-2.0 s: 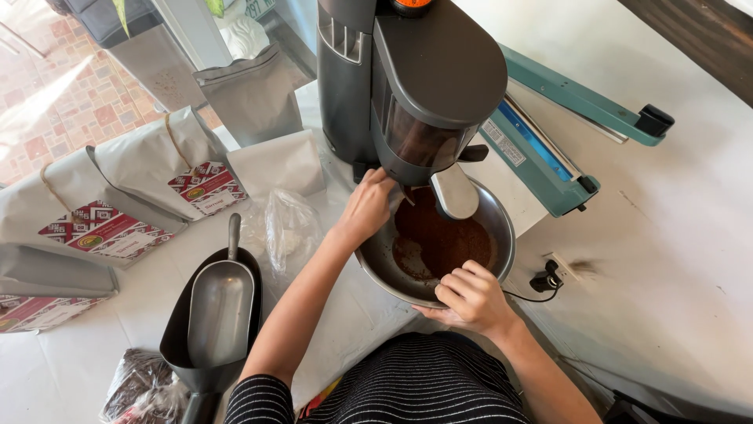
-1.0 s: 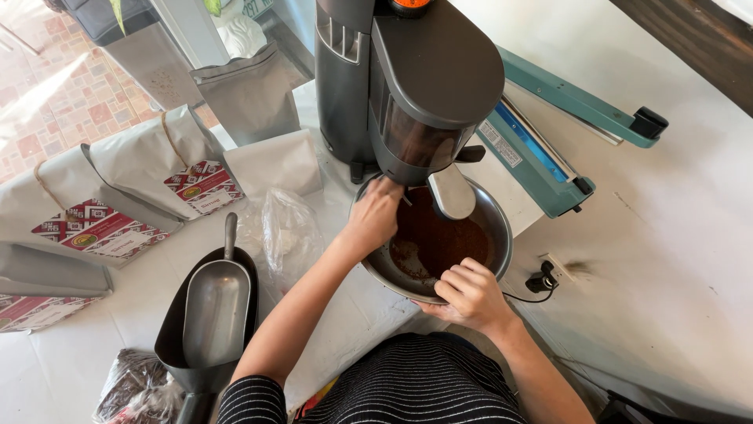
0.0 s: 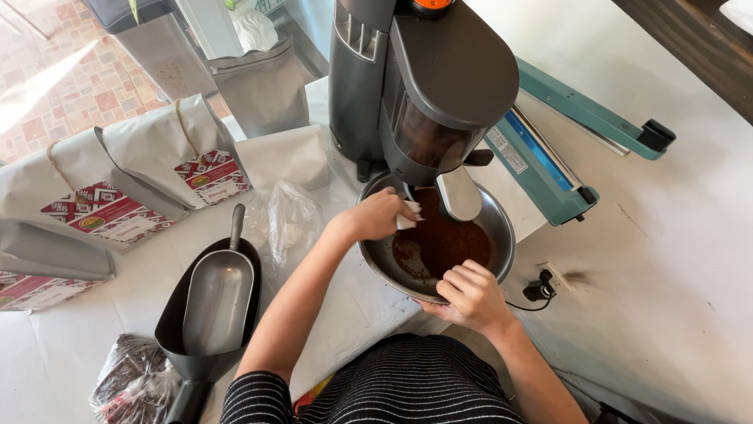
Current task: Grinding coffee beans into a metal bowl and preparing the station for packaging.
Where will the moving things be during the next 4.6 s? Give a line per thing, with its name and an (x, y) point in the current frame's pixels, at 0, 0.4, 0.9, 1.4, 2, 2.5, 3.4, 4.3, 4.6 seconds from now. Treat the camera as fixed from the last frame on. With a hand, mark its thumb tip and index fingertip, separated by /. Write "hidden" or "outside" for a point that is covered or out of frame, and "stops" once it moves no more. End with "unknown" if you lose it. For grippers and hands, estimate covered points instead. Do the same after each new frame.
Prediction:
steel bowl of ground coffee: (437, 238) (434, 238) (435, 238) (433, 236) (429, 237) (426, 237) (428, 238) (435, 243) (449, 251)
crumpled white tissue: (408, 216) (394, 237) (291, 227) (276, 232) (283, 233) (282, 242) stops
left hand: (398, 216)/(423, 221) (377, 238)/(402, 225) (307, 257)/(301, 232) (316, 254)/(284, 237) (326, 248)/(295, 242) (310, 285)/(315, 271) (288, 270)/(297, 257) (380, 328)/(381, 321) (402, 333)/(392, 322)
right hand: (415, 300)/(446, 298) (416, 298)/(447, 296) (411, 300)/(444, 297) (408, 298)/(442, 300) (407, 295)/(425, 289) (407, 292)/(417, 292) (408, 292)/(419, 295) (416, 297)/(418, 294) (439, 306)/(448, 308)

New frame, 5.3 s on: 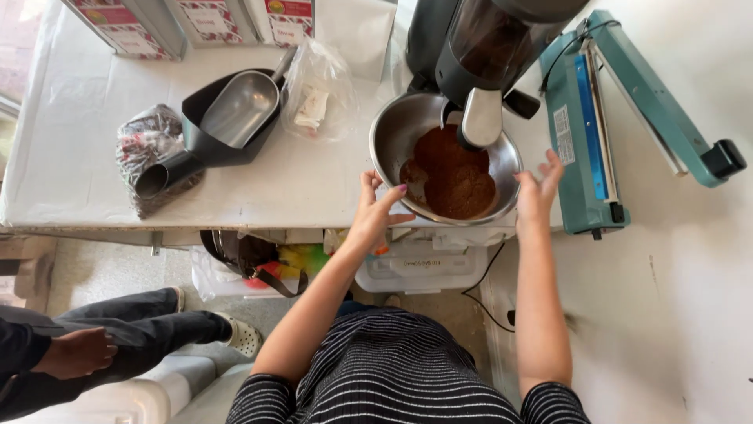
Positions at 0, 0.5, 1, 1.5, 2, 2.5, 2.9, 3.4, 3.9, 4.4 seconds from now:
steel bowl of ground coffee: (447, 159) (449, 164) (464, 166) (455, 167) (452, 161) (452, 169) (446, 150) (455, 150) stops
yellow and blue tissue pack: hidden hidden hidden (355, 255) (338, 198) (333, 165) stops
left hand: (404, 184)/(385, 180) (364, 268)/(364, 259) (346, 210)/(346, 201) (343, 255)/(339, 242) (312, 222)/(308, 225) (373, 191)/(358, 161) (415, 210)/(395, 178) (414, 186)/(394, 163) stops
right hand: (520, 175)/(548, 153) (507, 192)/(511, 166) (521, 190)/(526, 166) (513, 189)/(519, 167) (510, 188)/(516, 163) (513, 191)/(519, 170) (554, 135)/(557, 127) (554, 69)/(545, 65) (554, 58)/(542, 61) (550, 78)/(543, 73)

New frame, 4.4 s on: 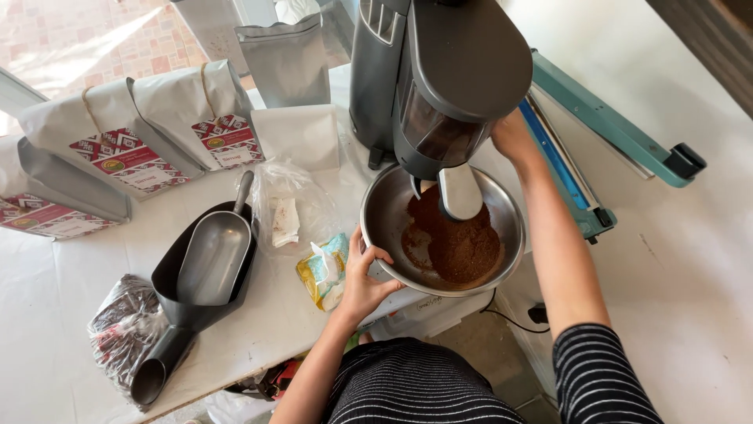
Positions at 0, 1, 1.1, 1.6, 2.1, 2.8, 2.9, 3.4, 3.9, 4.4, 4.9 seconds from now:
steel bowl of ground coffee: (442, 228) (440, 230) (442, 230) (440, 229) (440, 227) (435, 233) (434, 231) (435, 232) (435, 232) (427, 235) (429, 236)
black grinder dosing lever: hidden (485, 161) (488, 152) (491, 140) (490, 148) (490, 159) stops
left hand: (413, 278)/(389, 260) (411, 277)/(388, 260) (411, 278)/(388, 259) (408, 273)/(388, 262) (405, 272)/(386, 260) (397, 284)/(372, 247) (395, 281)/(369, 242) (394, 281)/(369, 241) (391, 279)/(366, 240) (382, 300)/(361, 234) (400, 309)/(373, 250)
right hand: (498, 133)/(489, 127) (499, 151)/(492, 155) (499, 142)/(492, 143) (503, 132)/(489, 136) (500, 126)/(490, 137) (500, 123)/(493, 118) (499, 156)/(493, 155) (501, 138)/(492, 140) (505, 209)/(512, 211) (504, 234)/(503, 243) (512, 232)/(504, 245)

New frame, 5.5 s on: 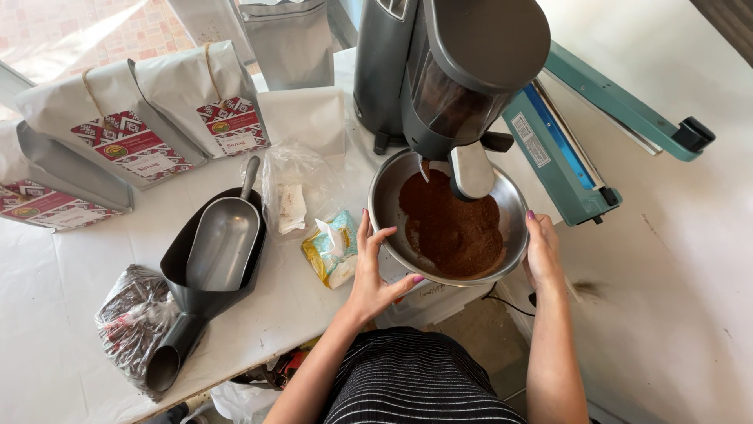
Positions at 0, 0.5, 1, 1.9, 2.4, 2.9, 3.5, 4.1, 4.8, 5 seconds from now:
left hand: (424, 278)/(395, 229) (424, 276)/(398, 246) (424, 277)/(396, 250) (423, 276)/(395, 250) (422, 276)/(395, 249) (424, 276)/(396, 248) (425, 276)/(396, 248) (426, 277)/(397, 249) stops

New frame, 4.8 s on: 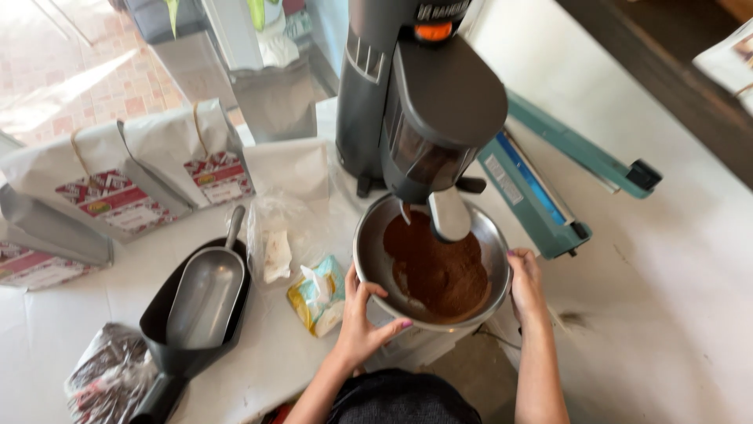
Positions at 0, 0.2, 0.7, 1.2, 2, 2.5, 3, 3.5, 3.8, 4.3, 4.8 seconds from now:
dark grey grinder doser lid: (451, 93) (451, 93) (451, 93) (451, 93) (452, 84) (555, 91) (591, 122) (587, 121) (589, 119) (584, 104) (557, 66)
right hand: (510, 254)/(511, 259) (509, 253)/(508, 261) (512, 251)/(510, 259) (500, 187)/(509, 172) (441, 134)/(462, 72) (554, 136)/(578, 74) (632, 155)/(617, 107) (628, 146)/(594, 103) (629, 145)/(598, 102) (618, 127)/(583, 91) (556, 107)/(572, 50)

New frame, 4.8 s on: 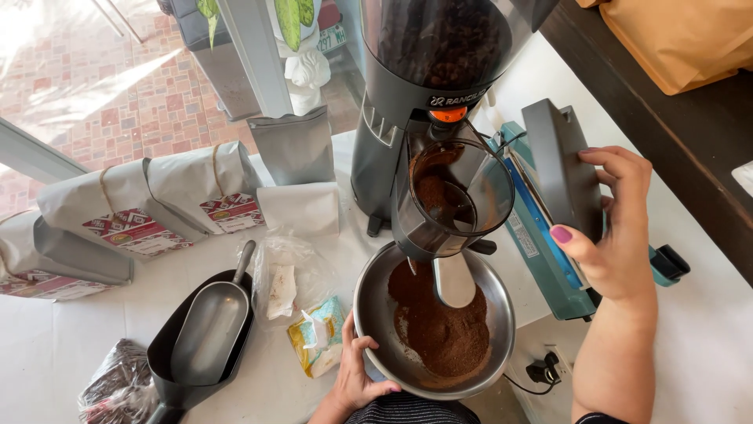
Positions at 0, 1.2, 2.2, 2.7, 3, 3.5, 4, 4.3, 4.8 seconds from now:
dark grey grinder doser lid: (565, 174) (556, 266) (558, 266) (557, 263) (555, 265) (560, 263) (558, 250) (579, 203) (554, 191)
left hand: (396, 388)/(376, 344) (382, 367)/(359, 338) (374, 185)/(412, 156) (401, 291)/(429, 263) (422, 336)/(421, 321) (401, 396)/(387, 342) (400, 393)/(384, 352) stops
right hand: (557, 224)/(583, 160) (526, 308)/(567, 272) (521, 309)/(576, 274) (523, 304)/(576, 270) (528, 306)/(566, 274) (538, 298)/(565, 270) (531, 294)/(565, 261) (577, 260)/(594, 204) (582, 234)/(550, 175)

